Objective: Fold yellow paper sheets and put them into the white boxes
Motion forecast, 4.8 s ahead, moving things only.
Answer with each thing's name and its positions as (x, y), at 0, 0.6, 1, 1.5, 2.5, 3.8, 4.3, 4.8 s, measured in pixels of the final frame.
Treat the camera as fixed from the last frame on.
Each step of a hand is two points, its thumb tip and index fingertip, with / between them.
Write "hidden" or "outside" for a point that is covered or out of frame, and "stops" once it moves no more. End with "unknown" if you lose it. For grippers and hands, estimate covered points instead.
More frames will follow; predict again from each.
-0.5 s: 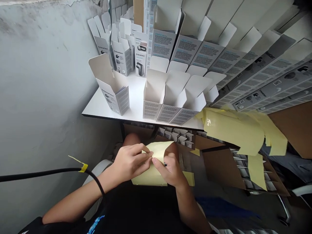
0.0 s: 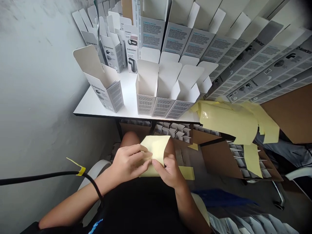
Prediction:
yellow paper sheet: (154, 153) (149, 170) (144, 164) (144, 154) (214, 116) stops
open white printed box: (104, 84) (104, 84) (104, 84) (104, 84) (104, 84) (107, 87) (110, 86) (116, 81)
left hand: (148, 159)/(151, 156) (147, 161)/(148, 160) (143, 159)/(145, 156) (141, 153)/(143, 151) (144, 130)/(148, 133) (115, 105)/(90, 87) (126, 129)/(111, 92) (130, 122)/(119, 91)
right hand: (152, 160)/(148, 163) (151, 163)/(152, 171) (148, 160)/(151, 170) (146, 155)/(142, 158) (240, 110)/(238, 114) (155, 135)/(155, 140) (137, 126)/(135, 128) (142, 118)/(133, 116)

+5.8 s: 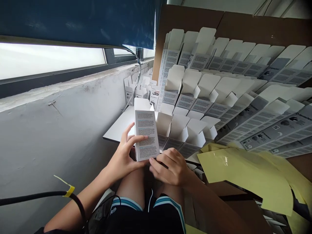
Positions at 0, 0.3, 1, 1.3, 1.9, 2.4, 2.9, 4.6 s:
open white printed box: (146, 133) (150, 132) (162, 140) (190, 149) (225, 144) (208, 143) stops
left hand: (146, 159)/(146, 139) (149, 160)/(149, 141) (154, 170)/(158, 151) (164, 179)/(175, 168) (162, 147)/(156, 132) (160, 145)/(155, 134) (161, 144)/(155, 134) (133, 113)/(129, 106)
right hand: (153, 170)/(151, 162) (157, 164)/(154, 160) (173, 169)/(176, 147) (187, 180)/(191, 152) (212, 160)/(217, 147) (199, 157)/(203, 145) (201, 165)/(214, 150) unknown

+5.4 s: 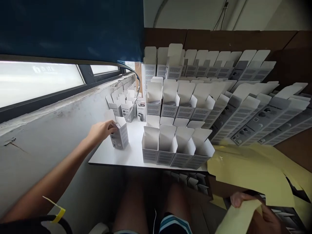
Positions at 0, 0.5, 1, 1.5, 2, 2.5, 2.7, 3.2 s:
yellow paper sheet: (240, 218) (207, 200) (174, 215) (154, 222) (151, 210) (144, 213) (140, 211) (137, 218)
open white printed box: (118, 133) (127, 132) stops
left hand: (116, 129)/(114, 127) (126, 145)/(122, 138) (159, 196)/(154, 194) (154, 203)/(161, 187) (157, 222)/(157, 214) (152, 230)/(147, 233) (146, 229)/outside (140, 231)/outside
right hand: (240, 197)/(238, 200) (223, 193)/(206, 190) (190, 193)/(186, 192) (172, 218)/(169, 212) (167, 227)/(176, 233) outside (150, 233)/(166, 233) outside/(159, 233)

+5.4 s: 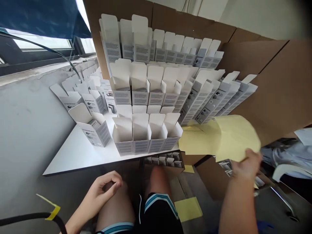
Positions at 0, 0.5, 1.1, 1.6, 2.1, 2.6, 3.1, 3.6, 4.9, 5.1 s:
yellow paper sheet: (234, 138) (192, 142) (194, 145) stops
open white printed box: (94, 127) (94, 127) (94, 127) (94, 127) (93, 127) (83, 150) (83, 154) (84, 153) (104, 156) (110, 156)
left hand: (121, 181)/(119, 189) (123, 179)/(120, 187) (127, 178)/(126, 185) (130, 186)/(131, 188) (103, 141)/(80, 131) (88, 170)/(82, 153) (100, 187)/(82, 169) (102, 186)/(85, 166) (112, 193)/(103, 171) (119, 203)/(110, 173)
right hand: (243, 150)/(239, 142) (194, 147)/(196, 151) (180, 166)/(179, 164) (137, 187)/(138, 194) (144, 189)/(144, 196) (126, 194)/(125, 198) (116, 185)/(109, 192) (109, 189)/(110, 189) (118, 191)/(113, 193) (125, 188)/(121, 191)

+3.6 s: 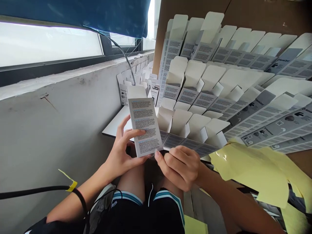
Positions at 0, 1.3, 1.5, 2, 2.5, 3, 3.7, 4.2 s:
open white printed box: (145, 125) (155, 133) (160, 134) (208, 155) outside (186, 80) (171, 92) (172, 90)
left hand: (148, 154)/(144, 133) (152, 163)/(154, 143) (159, 172)/(158, 147) (168, 169)/(189, 178) (180, 121)/(184, 104) (174, 129)/(178, 119) (173, 131)/(177, 119) (173, 129)/(178, 114)
right hand: (158, 157)/(158, 158) (160, 163)/(158, 162) (165, 164)/(163, 164) (202, 182)/(205, 153) (268, 131)/(295, 115) (180, 102)/(189, 82) (172, 110)/(177, 95) (172, 108)/(179, 93)

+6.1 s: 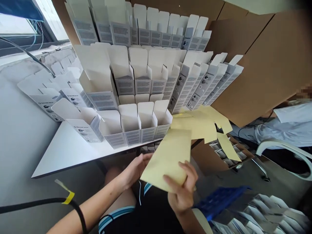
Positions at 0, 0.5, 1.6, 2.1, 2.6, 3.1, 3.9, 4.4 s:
yellow paper sheet: (168, 159) (151, 166) (122, 178) (115, 206) (129, 212) (132, 185) (134, 199) (153, 188)
left hand: (145, 155)/(156, 159) (139, 171)/(140, 160) (105, 180)/(110, 176) (104, 198)/(110, 196) (117, 188)/(119, 173) (129, 207)/(126, 202) (122, 211)/(122, 214) (122, 187)/(124, 196)
right hand: (173, 180)/(163, 179) (169, 178)/(160, 160) (131, 180)/(125, 175) (155, 157)/(156, 141) (132, 201)/(141, 198) (134, 202)/(144, 210) (130, 217)/(132, 223) (165, 192)/(174, 199)

